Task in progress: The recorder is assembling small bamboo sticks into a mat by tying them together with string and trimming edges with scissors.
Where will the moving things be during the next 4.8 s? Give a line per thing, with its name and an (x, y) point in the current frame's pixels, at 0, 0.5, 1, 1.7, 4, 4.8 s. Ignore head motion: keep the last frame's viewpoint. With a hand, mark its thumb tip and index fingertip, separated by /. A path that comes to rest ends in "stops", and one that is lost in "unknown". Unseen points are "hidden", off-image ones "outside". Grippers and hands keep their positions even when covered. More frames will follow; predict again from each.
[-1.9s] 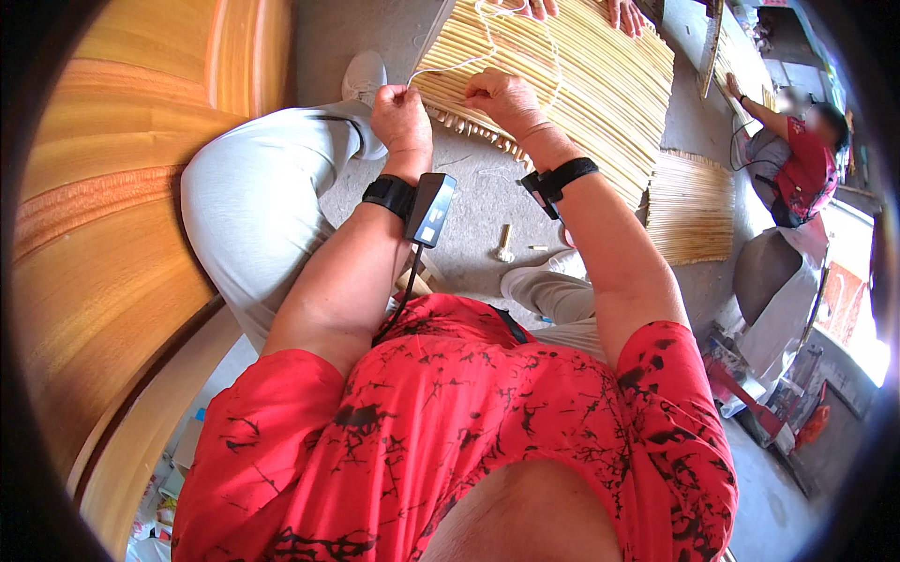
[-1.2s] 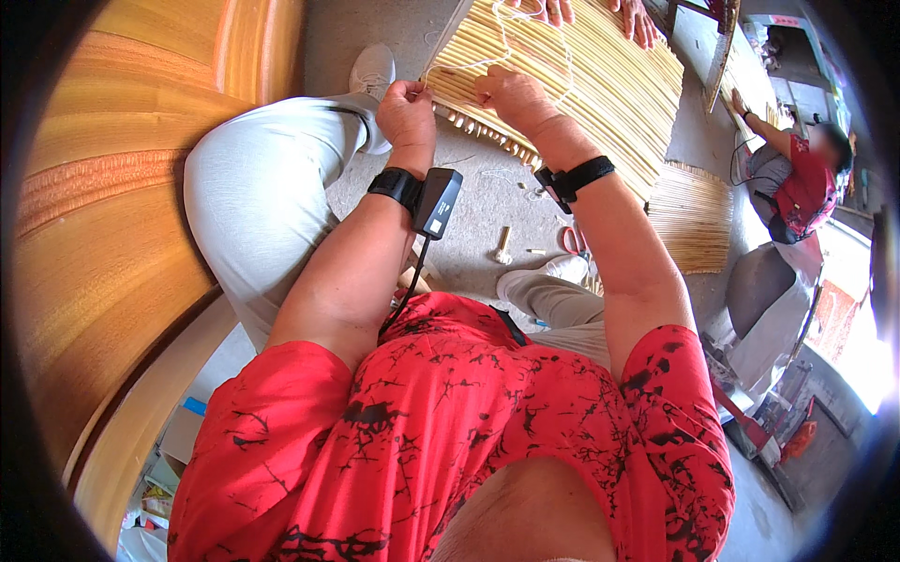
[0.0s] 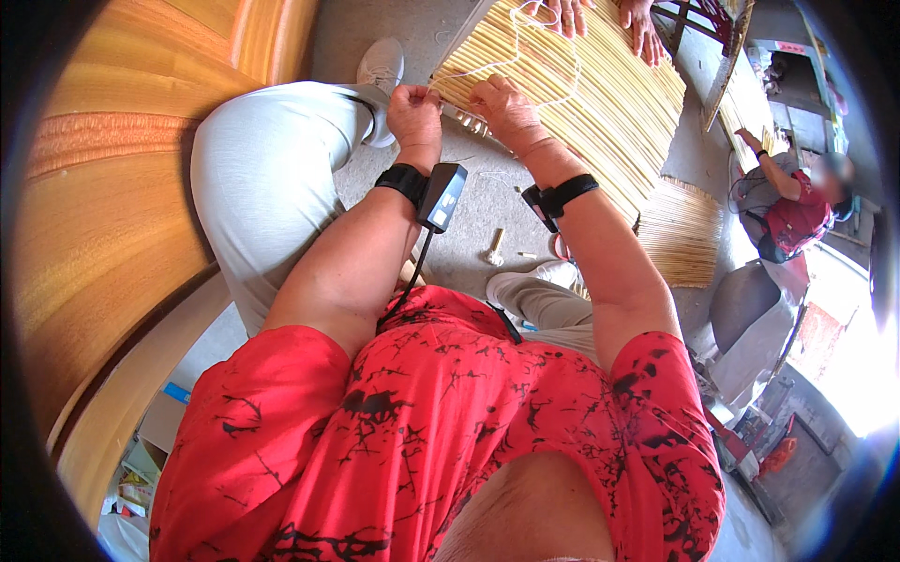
white string: (512, 56) (513, 59) (514, 60) (510, 63) (780, 254) (510, 104)
left hand: (435, 90)/(425, 90) (458, 109)/(448, 106) (453, 105)/(448, 101) (449, 94)/(444, 92) (542, 179)/(535, 167) outside
right hand: (478, 102)/(479, 98) (478, 102)/(477, 100) (467, 105)/(468, 96) (568, 79)/(563, 82) (872, 255)/(867, 250) (865, 188)/(859, 183)

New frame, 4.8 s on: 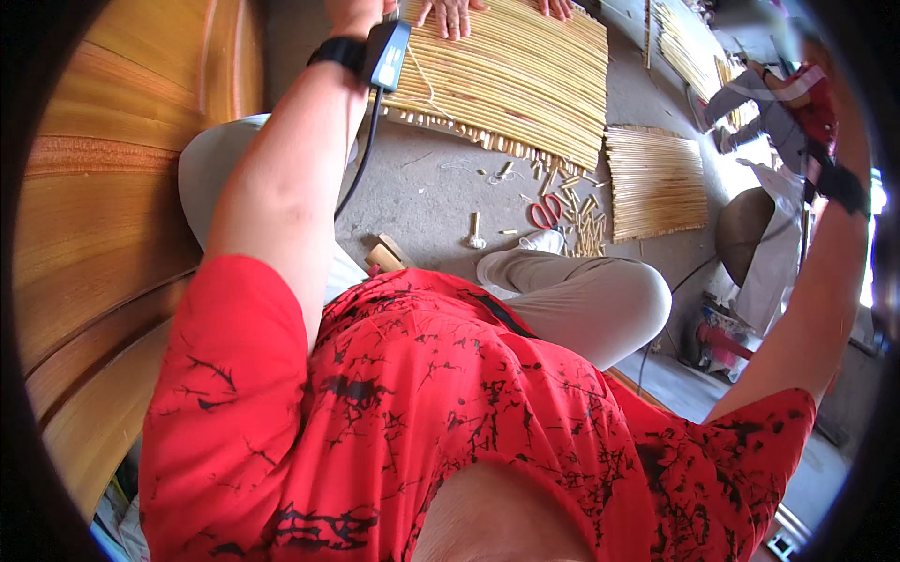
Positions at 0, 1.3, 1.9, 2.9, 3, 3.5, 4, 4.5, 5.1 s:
white string: (425, 81) (422, 80) (415, 81) (409, 81) (411, 82) (401, 86) (399, 90) (398, 93) (395, 70)
left hand: outside (429, 108)/(423, 102) (424, 115)/(417, 116) (421, 117)/(414, 116) (421, 116)/(414, 116) (408, 114)/(400, 118) (410, 115)/(404, 119) stops
right hand: (789, 25)/(784, 27) (436, 104)/(445, 103) (438, 94)/(440, 91) (430, 97)/(432, 94) (430, 98)/(431, 94) (429, 99)/(430, 94) (429, 99)/(429, 93) (427, 100)/(425, 97) (410, 106)/(402, 101)

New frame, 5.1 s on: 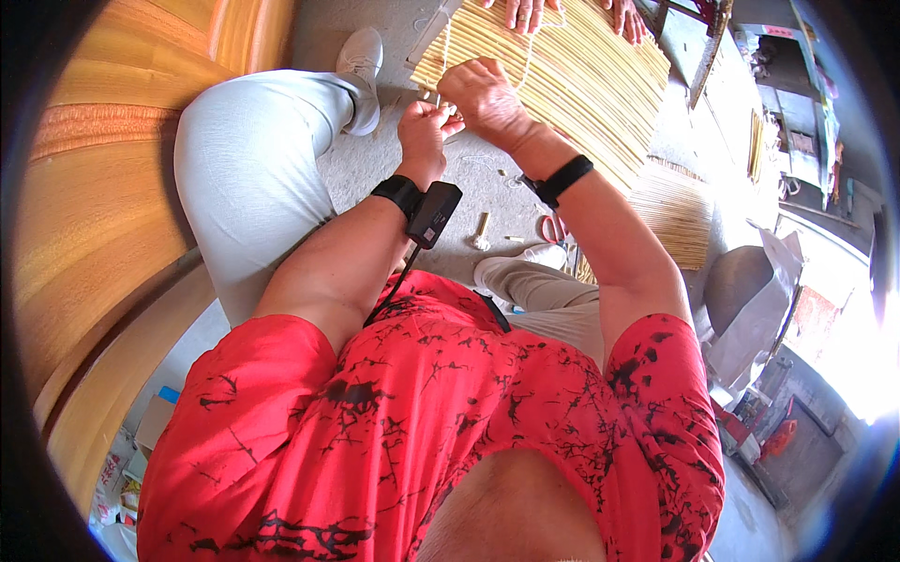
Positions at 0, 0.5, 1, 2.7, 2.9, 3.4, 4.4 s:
white string: (446, 51) (451, 70) (705, 293) hidden (492, 110) (466, 61) (477, 68)
left hand: (446, 106)/(443, 107) (444, 103)/(434, 105) (449, 99)/(438, 103) (556, 135)/(544, 133) (537, 152)/(534, 152) (534, 145)/(523, 146) (544, 146)/(531, 149)
right hand: (454, 96)/(446, 88) (789, 218)/(787, 214) (788, 384)/(783, 382) (817, 97)/(813, 86) (787, 32)/(783, 25) unknown

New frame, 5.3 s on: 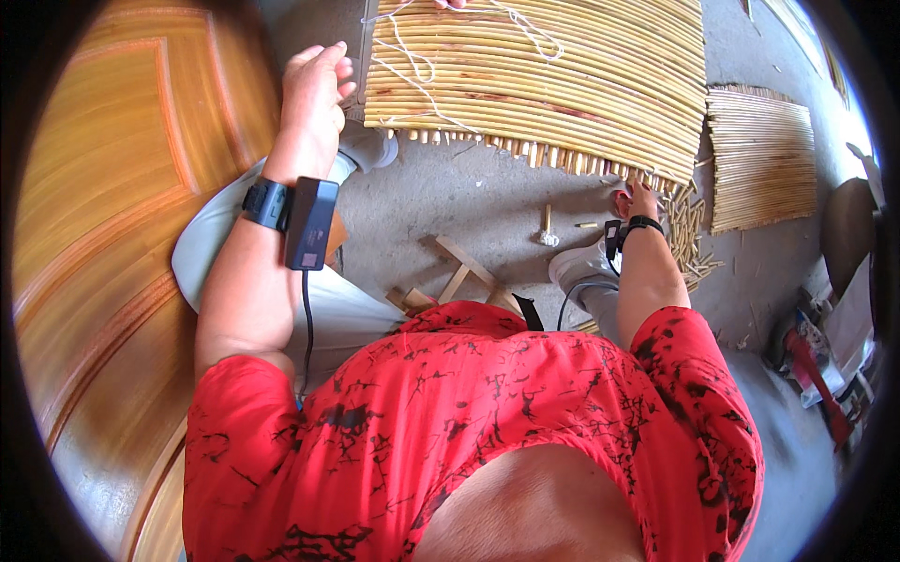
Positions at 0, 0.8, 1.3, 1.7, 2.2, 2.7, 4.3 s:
white string: (422, 67) (418, 30) (434, 19) (417, 32) (403, 33) (409, 35) (375, 48)
red-handled scissors: (622, 201) (641, 201) (713, 182) (442, 227) (443, 168) (458, 158) (655, 202)
left hand: (353, 45)/(355, 43) (424, 91)/(419, 85) (418, 92)/(416, 90) (424, 83)/(421, 79) (439, 98)/(443, 95) (445, 96)/(443, 93) (288, 18)/(304, 7)
right hand: (633, 177)/(630, 182) (648, 192)/(640, 197) (716, 132)/(710, 138) (477, 167)/(463, 198) (466, 124)/(430, 166) (475, 116)/(445, 160) (671, 204)/(678, 198)

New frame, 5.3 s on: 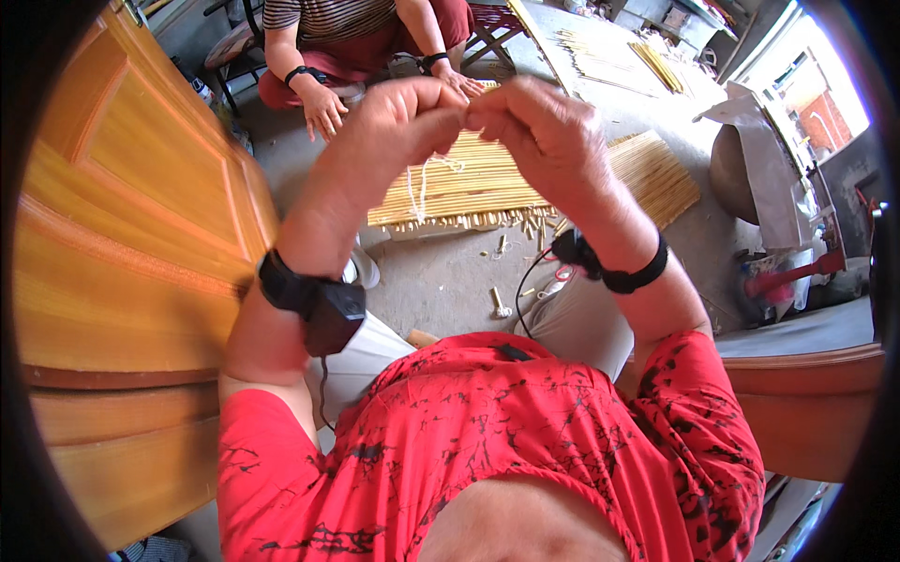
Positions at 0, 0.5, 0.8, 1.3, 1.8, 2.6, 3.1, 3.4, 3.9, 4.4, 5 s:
white string: (420, 190) (437, 256) (443, 180) (462, 165) (462, 172) (466, 194) (484, 211) (457, 245) (480, 239) (470, 237) (456, 241)
left hand: (467, 116)/(468, 126) (500, 167)/(500, 157) (513, 229)/(511, 228) (479, 200)/(479, 206) (472, 209)/(472, 214) (487, 264)/(489, 263) (485, 277)/(488, 276) (471, 321)/(471, 315) (463, 240)/(463, 246) (431, 207)/(434, 212) (423, 214)/(426, 221)
right hand: (487, 113)/(488, 111) (546, 140)/(542, 165) (519, 220)/(521, 230) (497, 228)/(511, 225) (497, 225)/(517, 218) (516, 271)/(539, 255) (516, 278)/(523, 269) (559, 277)/(559, 269) (556, 202)/(519, 192) (506, 215)/(465, 240) (486, 260)/(486, 275)

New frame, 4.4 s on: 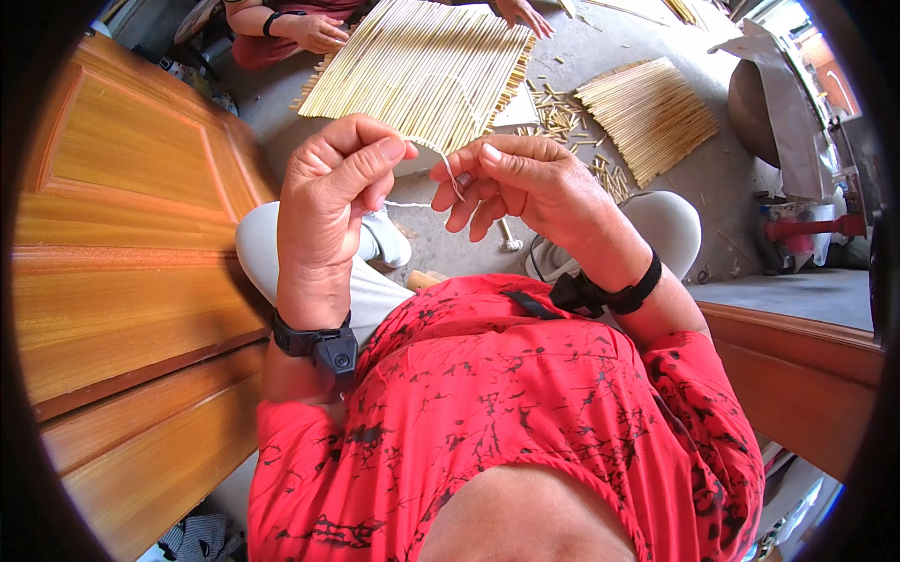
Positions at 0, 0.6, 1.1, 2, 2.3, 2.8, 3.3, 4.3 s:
white string: (447, 171) (431, 178) (479, 157) (489, 148) (503, 170) (636, 291) (563, 264) (620, 323)
left hand: (394, 141)/(400, 147) (386, 151)/(392, 158) (470, 258)/(465, 258) (494, 212)/(493, 213) (488, 219)/(488, 217) (607, 305)/(625, 294) (545, 233)/(548, 236) (571, 333)/(568, 328)
right hand: (490, 142)/(445, 175) (470, 198)/(473, 215) (684, 266)/(647, 286) (528, 210)/(530, 206) (511, 218)/(518, 207) (670, 355)/(672, 348) (572, 239)/(571, 243) (649, 353)/(686, 316)

